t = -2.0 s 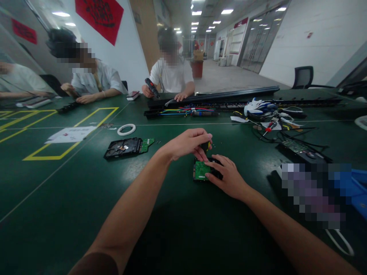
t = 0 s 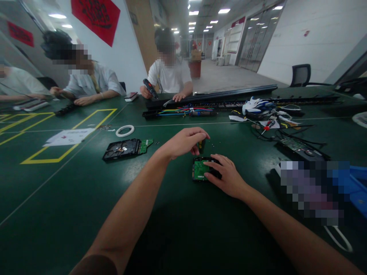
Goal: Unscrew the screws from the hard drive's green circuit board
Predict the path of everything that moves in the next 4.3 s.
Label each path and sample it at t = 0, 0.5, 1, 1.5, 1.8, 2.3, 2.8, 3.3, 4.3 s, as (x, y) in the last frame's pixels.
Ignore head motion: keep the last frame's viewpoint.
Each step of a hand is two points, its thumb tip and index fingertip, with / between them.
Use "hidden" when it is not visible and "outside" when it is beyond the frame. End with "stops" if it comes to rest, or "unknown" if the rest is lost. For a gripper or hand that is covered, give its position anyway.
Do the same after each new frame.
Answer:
left hand: (206, 134)/(210, 139) (210, 135)/(210, 140) (212, 139)/(210, 141) (215, 141)/(210, 145) (214, 141)/(209, 145) (211, 134)/(211, 143) (212, 138)/(206, 142) (211, 135)/(211, 143) (213, 140)/(208, 143)

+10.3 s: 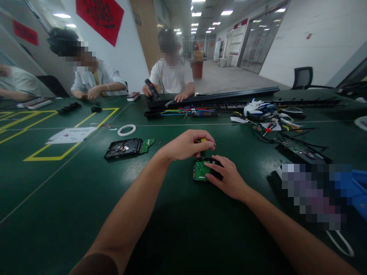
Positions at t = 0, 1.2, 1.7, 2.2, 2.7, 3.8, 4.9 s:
left hand: (216, 145)/(213, 147) (214, 143)/(209, 144) (216, 146)/(217, 153) (214, 140)/(213, 149) (212, 140)/(215, 144) (215, 143)/(214, 145) (213, 137)/(212, 146)

